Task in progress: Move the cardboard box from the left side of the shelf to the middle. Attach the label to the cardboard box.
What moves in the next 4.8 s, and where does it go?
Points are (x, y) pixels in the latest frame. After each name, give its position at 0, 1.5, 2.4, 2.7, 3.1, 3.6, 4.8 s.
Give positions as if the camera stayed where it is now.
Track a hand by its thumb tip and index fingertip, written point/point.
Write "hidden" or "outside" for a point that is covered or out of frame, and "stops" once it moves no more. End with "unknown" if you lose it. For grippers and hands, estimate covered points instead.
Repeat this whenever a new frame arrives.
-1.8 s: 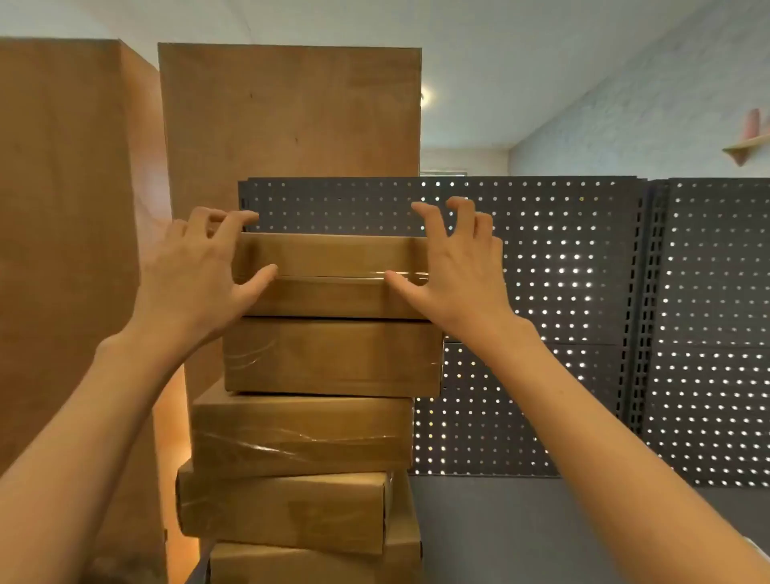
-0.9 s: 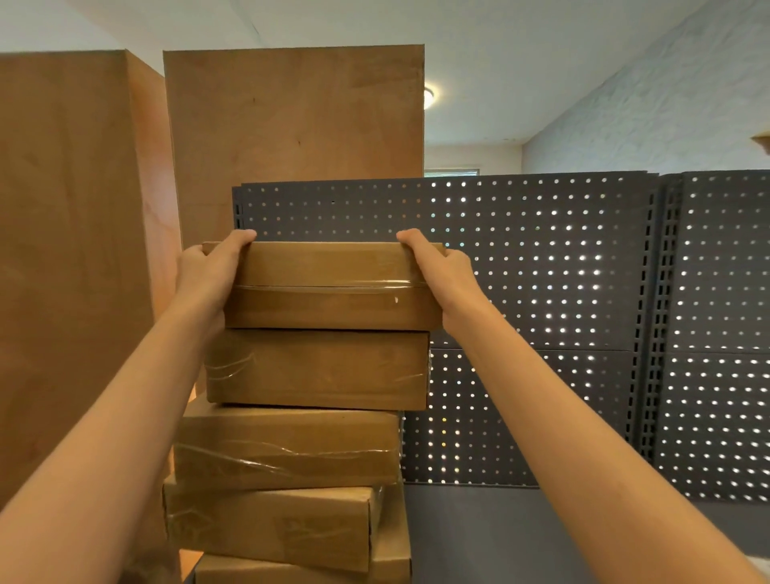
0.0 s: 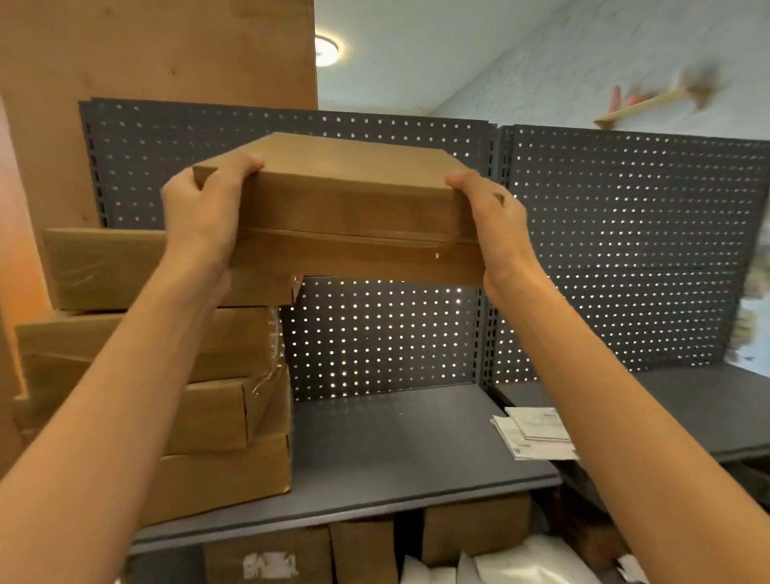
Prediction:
flat brown cardboard box: (351, 207) (401, 410) (399, 410) (364, 414) stops
white printed shipping label: (539, 423) (539, 423) (539, 423) (539, 423) (539, 423) (539, 423) (557, 422)
left hand: (253, 145)/(241, 159) (366, 407)/(333, 401) (365, 407)/(335, 402) (384, 398)/(362, 374) (465, 391)/(451, 372) (530, 388)/(512, 376) (535, 406)/(522, 393)
right hand: (450, 171)/(453, 183) (477, 395)/(481, 380) (467, 395)/(473, 382) (475, 393)/(485, 371) (538, 398)/(540, 382) (562, 398)/(555, 381) (547, 405)/(545, 398)

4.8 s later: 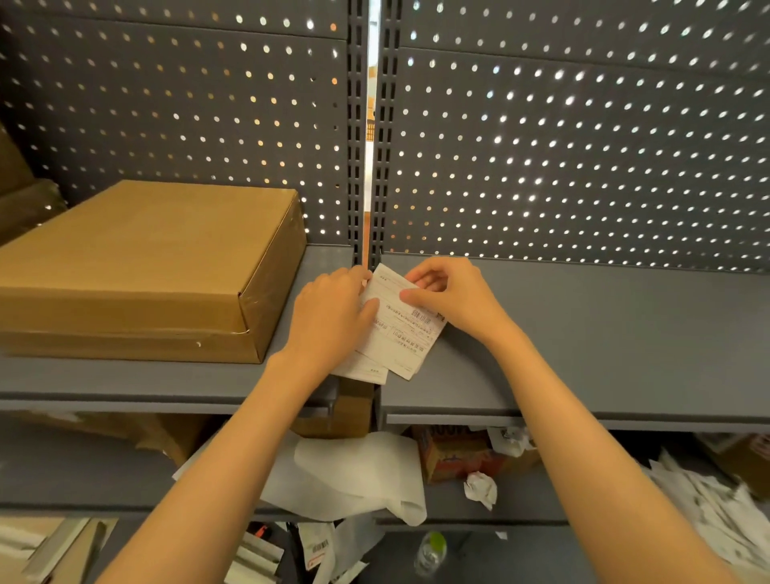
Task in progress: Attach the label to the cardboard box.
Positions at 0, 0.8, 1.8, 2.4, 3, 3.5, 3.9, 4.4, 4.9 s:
white printed shipping label: (402, 321) (404, 279) (404, 272) (404, 272) (407, 279) (408, 275) (404, 274) (399, 278) (387, 263)
folded white label backing paper: (407, 343) (403, 309) (414, 300) (433, 341) (429, 346) (431, 345) (424, 348) (410, 354) (404, 336)
left hand: (378, 292)/(372, 270) (377, 265)/(369, 244) (382, 244)/(393, 246) (369, 243)/(366, 240) (369, 241)/(364, 237) (371, 233)/(369, 234) (367, 225)/(370, 229) (364, 220)/(366, 232) (345, 212)/(350, 224)
right hand: (398, 293)/(402, 283) (421, 245)/(421, 247) (400, 245)/(407, 197) (408, 243)/(418, 230) (414, 232)/(410, 234) (412, 229)/(410, 230) (414, 231)/(412, 226) (410, 231)/(405, 231) (438, 239)/(408, 227)

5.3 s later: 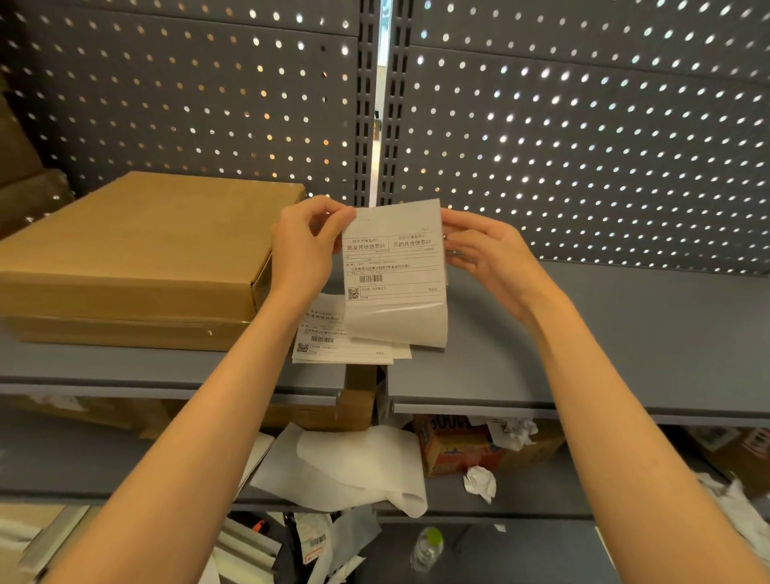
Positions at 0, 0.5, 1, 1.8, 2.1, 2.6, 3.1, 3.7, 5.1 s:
white printed shipping label: (395, 253) (394, 260) (400, 262) (387, 225) (375, 211) (346, 173) (307, 168) (338, 204) (163, 182)
folded white label backing paper: (407, 324) (404, 336) (405, 333) (440, 300) (445, 296) (429, 284) (414, 271) (424, 301) (424, 301)
left hand: (351, 206)/(358, 217) (355, 206)/(359, 201) (362, 206)/(370, 211) (337, 177)/(348, 185) (322, 166)/(331, 174) (285, 138)/(294, 144) (254, 123)/(259, 120) (288, 152)/(288, 142) (120, 143)/(110, 138)
right hand: (445, 239)/(427, 214) (437, 236)/(427, 225) (442, 242)/(431, 229) (448, 256)/(441, 247) (449, 262)/(445, 252) (451, 264)/(446, 255) (462, 253)/(447, 244) (398, 187)/(391, 188) (205, 168)/(196, 160)

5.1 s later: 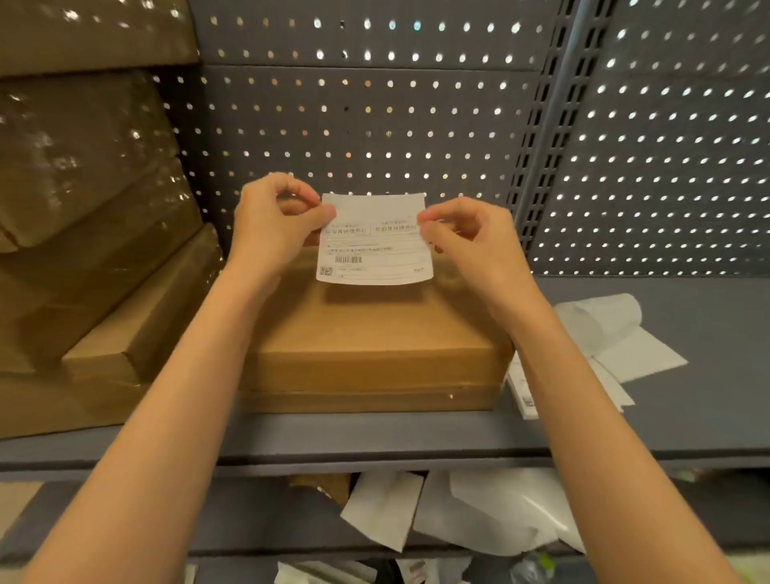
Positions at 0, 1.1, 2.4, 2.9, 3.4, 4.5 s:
white printed shipping label: (374, 240) (374, 267) stops
left hand: (330, 203)/(317, 198) (338, 238)/(314, 217) (342, 245)/(320, 205) (339, 239)/(314, 181) (315, 219)/(322, 217) (346, 253)/(344, 229)
right hand: (424, 224)/(416, 216) (419, 244)/(407, 241) (419, 254)/(409, 264) (419, 254)/(409, 260) (420, 243)/(424, 266) (400, 244)/(398, 231)

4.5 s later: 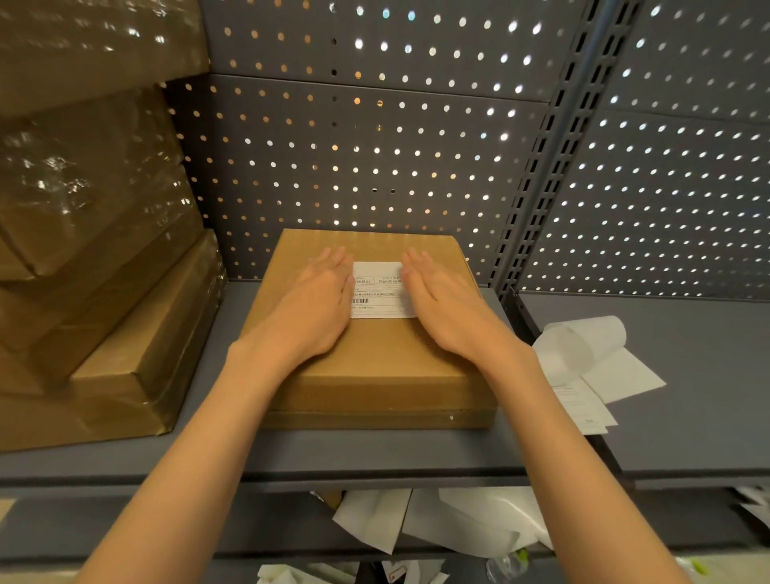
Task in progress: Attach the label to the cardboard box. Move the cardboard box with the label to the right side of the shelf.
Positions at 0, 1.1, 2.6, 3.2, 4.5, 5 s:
flat brown cardboard box: (373, 329) (373, 329) (373, 329) (373, 330) (613, 319) outside
white printed shipping label: (378, 290) (377, 276) (382, 296) (381, 294) (651, 278) outside
left hand: (353, 273)/(350, 247) (371, 302)/(372, 267) (318, 319)/(301, 288) (294, 324)/(280, 316) (513, 309)/(475, 261) outside
right hand: (407, 267)/(403, 251) (387, 303)/(379, 280) (440, 331)/(449, 281) (462, 329)/(467, 321) outside outside

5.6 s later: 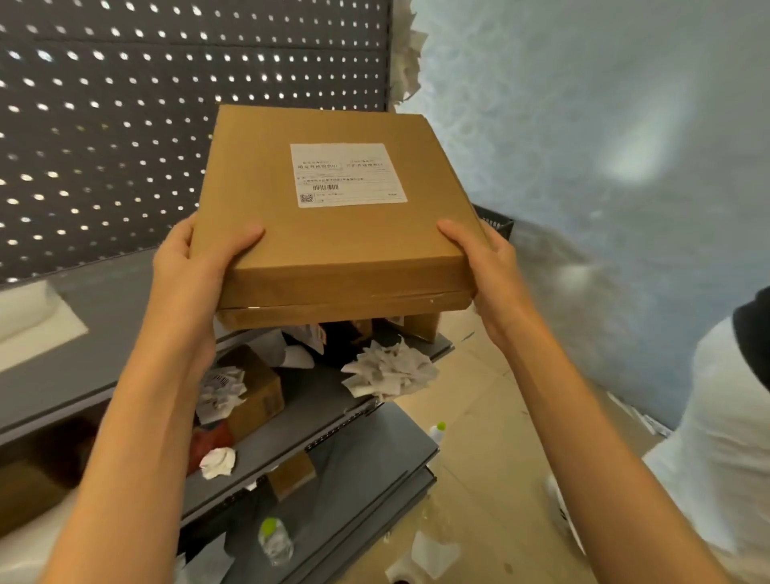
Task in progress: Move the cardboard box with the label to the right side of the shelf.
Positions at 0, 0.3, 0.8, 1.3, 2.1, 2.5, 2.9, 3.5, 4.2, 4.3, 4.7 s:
flat brown cardboard box: (337, 217) (367, 188) (383, 180) (387, 205) (372, 210) (371, 209) stops
white printed shipping label: (348, 175) (371, 153) (380, 152) (376, 178) (362, 185) (360, 184) stops
left hand: (252, 210)/(226, 197) (309, 184)/(285, 175) (354, 172)/(319, 173) (368, 193)/(334, 202) (353, 193)/(330, 204) (352, 190)/(326, 203) (353, 184)/(301, 195) (370, 191)/(349, 186) (265, 282)/(233, 280) (218, 304)/(181, 306) outside
right hand: (438, 216)/(440, 209) (452, 179)/(449, 178) (456, 165)/(448, 165) (452, 175)/(439, 183) (433, 179)/(426, 187) (431, 177)/(424, 185) (439, 164)/(429, 178) (449, 172)/(441, 158) (350, 238)/(345, 223) (317, 251)/(313, 234) (1, 357)/outside

